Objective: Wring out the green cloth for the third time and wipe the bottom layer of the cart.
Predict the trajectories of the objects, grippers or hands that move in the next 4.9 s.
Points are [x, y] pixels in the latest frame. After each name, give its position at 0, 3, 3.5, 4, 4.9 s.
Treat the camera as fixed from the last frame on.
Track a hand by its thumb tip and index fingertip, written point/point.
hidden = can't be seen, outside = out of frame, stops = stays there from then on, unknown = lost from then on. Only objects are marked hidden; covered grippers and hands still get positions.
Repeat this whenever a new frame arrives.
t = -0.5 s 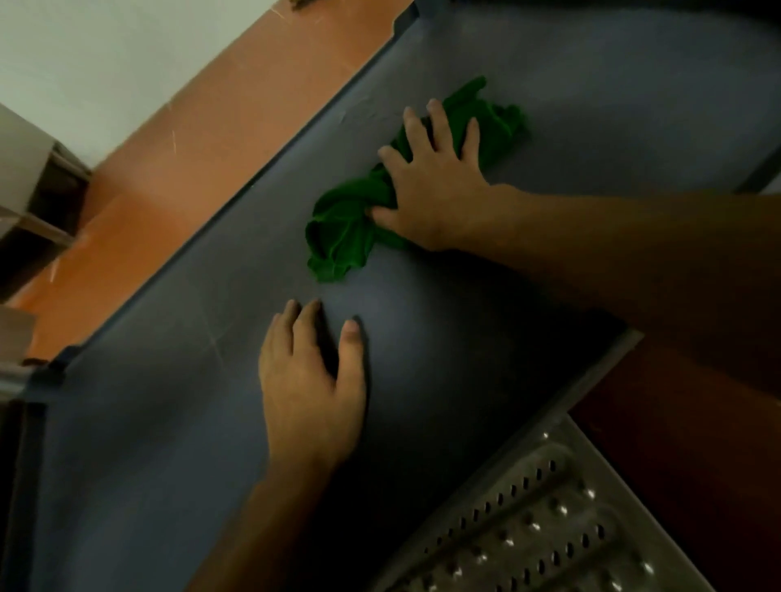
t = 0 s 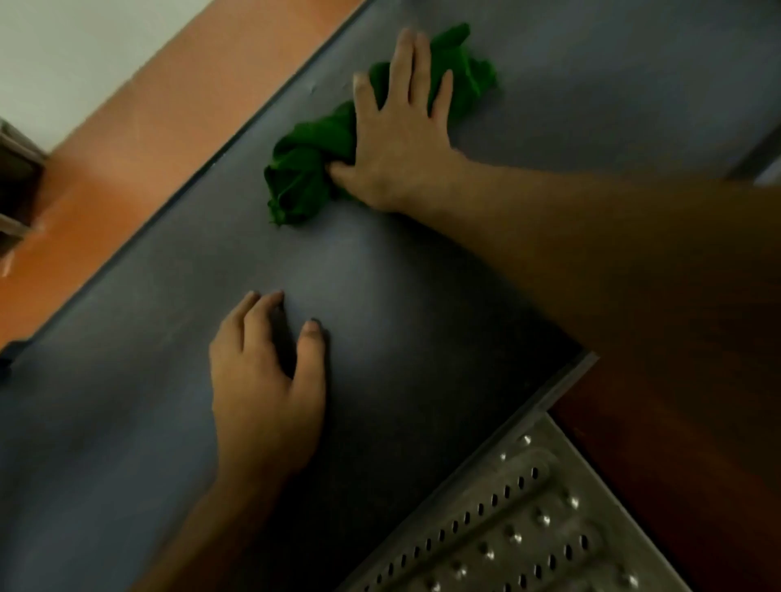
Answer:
green cloth: [372, 128] hidden hidden [390, 267] [371, 394]

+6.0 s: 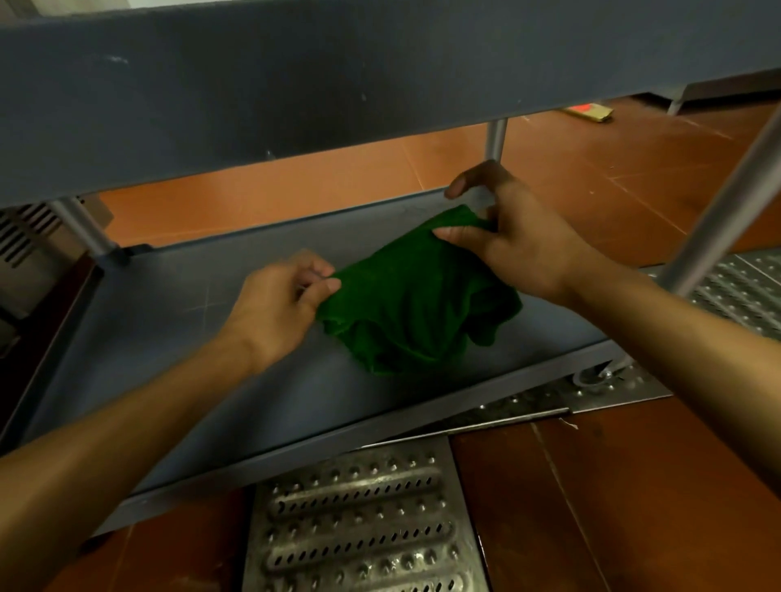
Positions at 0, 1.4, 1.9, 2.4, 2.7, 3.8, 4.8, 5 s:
green cloth: [417, 295] [423, 354] [413, 302] [448, 164] [418, 243] [425, 266] [429, 354] [415, 320]
left hand: [335, 283]/[333, 280] [373, 322]/[367, 308] [342, 239]/[325, 232] [368, 220]/[363, 217] [374, 285]/[380, 258] [365, 311]/[374, 299] [326, 364]/[313, 383] [315, 288]/[306, 305]
right hand: [436, 225]/[444, 200] [498, 333]/[493, 307] [496, 252]/[513, 242] [493, 230]/[497, 223] [482, 281]/[479, 241] [518, 306]/[493, 301] [565, 362]/[533, 370] [526, 259]/[497, 260]

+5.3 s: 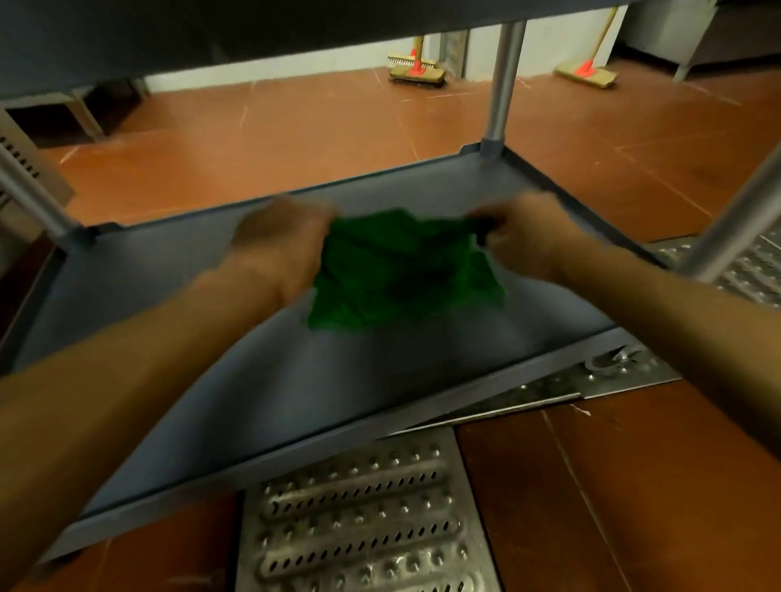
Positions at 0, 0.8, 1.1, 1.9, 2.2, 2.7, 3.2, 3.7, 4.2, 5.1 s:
green cloth: [400, 269] [421, 288] [457, 297] [475, 305] [379, 343] [191, 396] [118, 381] [235, 310] [201, 409] [37, 430]
left hand: [326, 232]/[330, 230] [375, 301]/[357, 275] [356, 322]/[341, 291] [221, 434]/[213, 388] [201, 412]/[190, 379] [79, 403]/[91, 380] [46, 421]/[36, 394] [19, 425]/[4, 392] [16, 418]/[11, 399] [23, 514]/outside
right hand: [490, 235]/[468, 223] [404, 297]/[436, 265] [480, 302]/[503, 282] [452, 320]/[492, 303] [343, 365]/[378, 348] [157, 450]/[171, 404] [89, 394]/[99, 355] [237, 308]/[245, 280] [195, 429]/[208, 393] [50, 426]/[83, 394]

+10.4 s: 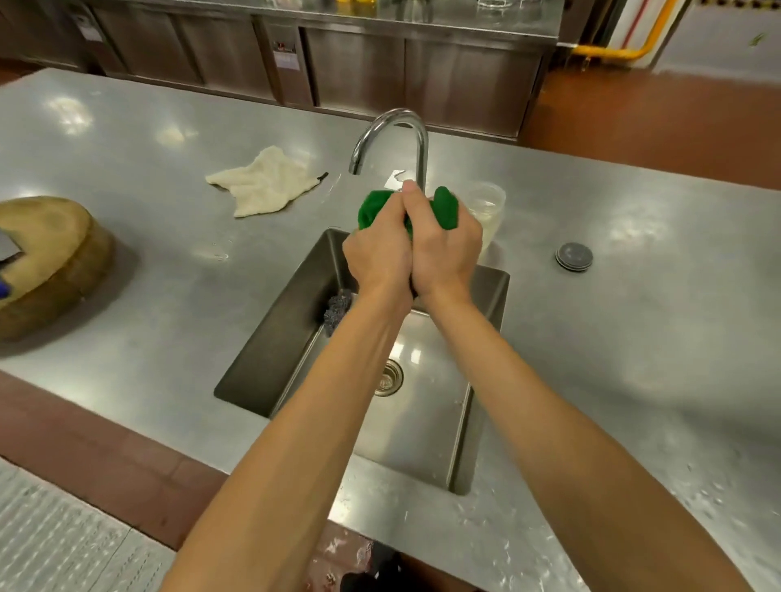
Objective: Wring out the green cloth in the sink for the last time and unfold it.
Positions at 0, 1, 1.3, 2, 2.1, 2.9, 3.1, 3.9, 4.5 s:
green cloth: [409, 214] [385, 252] [394, 281] [499, 454] [508, 495] [267, 517] [134, 521] outside [83, 380]
left hand: [411, 202]/[414, 218] [366, 212]/[379, 230] [341, 235]/[367, 248] [510, 394]/[488, 361] [513, 413]/[488, 393] [187, 423]/[228, 411] [50, 426]/[107, 426] outside/[8, 388] [83, 327]/[111, 335]
right hand: [409, 186]/[410, 223] [409, 202]/[392, 227] [455, 207]/[442, 258] [508, 291]/[512, 336] [510, 368]/[529, 346] [344, 475]/[355, 487] [159, 454]/[262, 449] outside/[37, 371] [62, 248]/[92, 264]

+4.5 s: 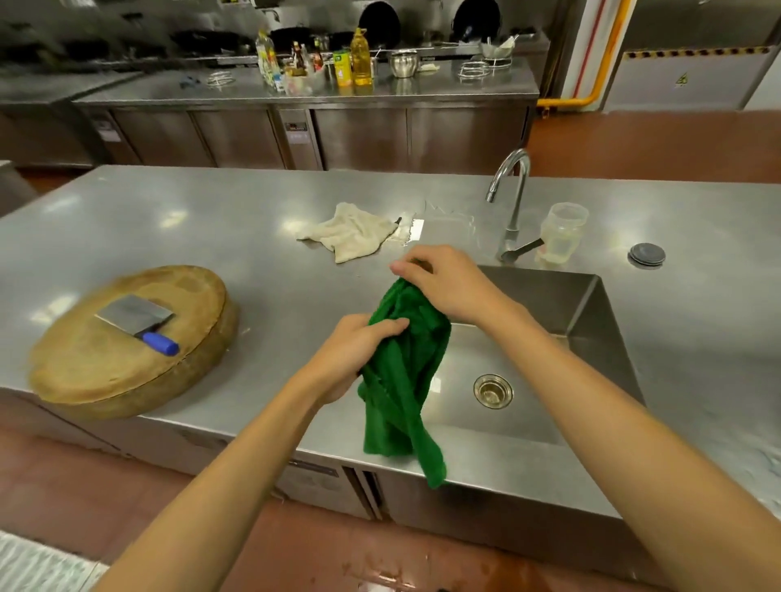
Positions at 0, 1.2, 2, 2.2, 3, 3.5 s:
green cloth: [405, 372] [337, 306] [310, 315] [319, 314] [315, 379] [315, 387]
left hand: [406, 326]/[410, 335] [288, 244]/[307, 265] [257, 274]/[262, 283] [245, 257]/[251, 265] [241, 408]/[239, 426] [222, 420]/[220, 435]
right hand: [391, 264]/[396, 278] [438, 276]/[425, 284] [381, 245]/[391, 221] [390, 239]/[394, 214] [366, 442]/[368, 429] [375, 468]/[384, 465]

